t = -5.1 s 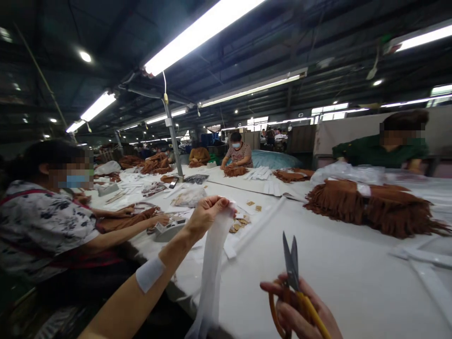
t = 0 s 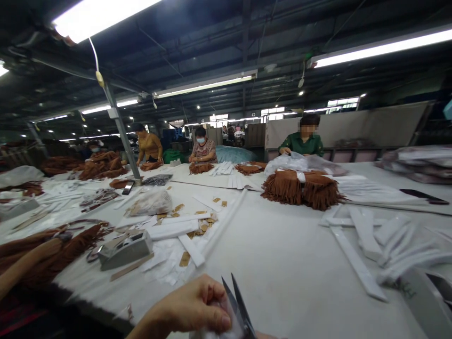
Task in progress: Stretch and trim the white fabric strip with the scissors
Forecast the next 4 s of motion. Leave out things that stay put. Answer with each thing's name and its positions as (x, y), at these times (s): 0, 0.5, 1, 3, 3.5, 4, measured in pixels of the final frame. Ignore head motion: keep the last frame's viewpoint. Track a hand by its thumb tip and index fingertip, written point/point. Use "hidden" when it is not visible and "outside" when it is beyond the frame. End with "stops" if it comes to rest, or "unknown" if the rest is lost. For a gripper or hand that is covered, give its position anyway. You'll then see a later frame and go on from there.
white translucent fabric strip: (225, 326) (214, 311) (205, 285) (221, 252) (218, 248) (238, 253)
left hand: (235, 330)/(231, 329) (228, 292)/(224, 302) (209, 209)/(204, 214) (163, 170)/(162, 169) (169, 164)/(168, 168) (252, 197)/(254, 200)

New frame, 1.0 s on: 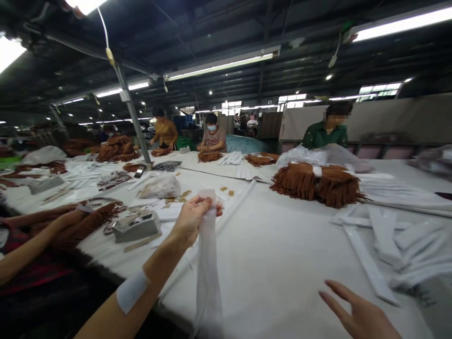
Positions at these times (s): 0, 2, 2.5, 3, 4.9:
white translucent fabric strip: (208, 268) (226, 239) (223, 235) (244, 243) (217, 282)
left hand: (216, 196)/(211, 201) (171, 155)/(170, 154) (177, 148)/(176, 152) (265, 186)/(266, 190) (227, 276)/(226, 288)

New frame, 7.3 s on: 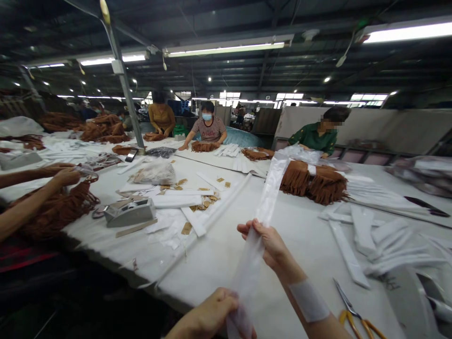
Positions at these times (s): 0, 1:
left hand: (240, 304)/(249, 324) (237, 271)/(233, 284)
right hand: (252, 217)/(249, 223) (265, 215)/(263, 216)

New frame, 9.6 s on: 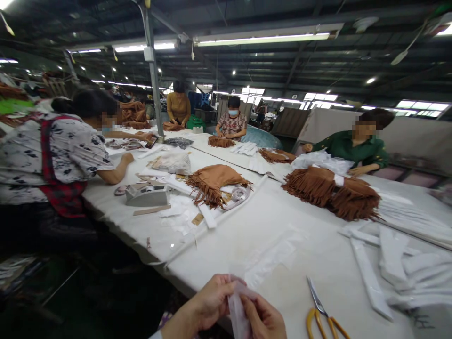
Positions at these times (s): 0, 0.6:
left hand: (244, 284)/(246, 287) (241, 278)/(254, 296)
right hand: (241, 297)/(234, 295) (241, 287)/(244, 284)

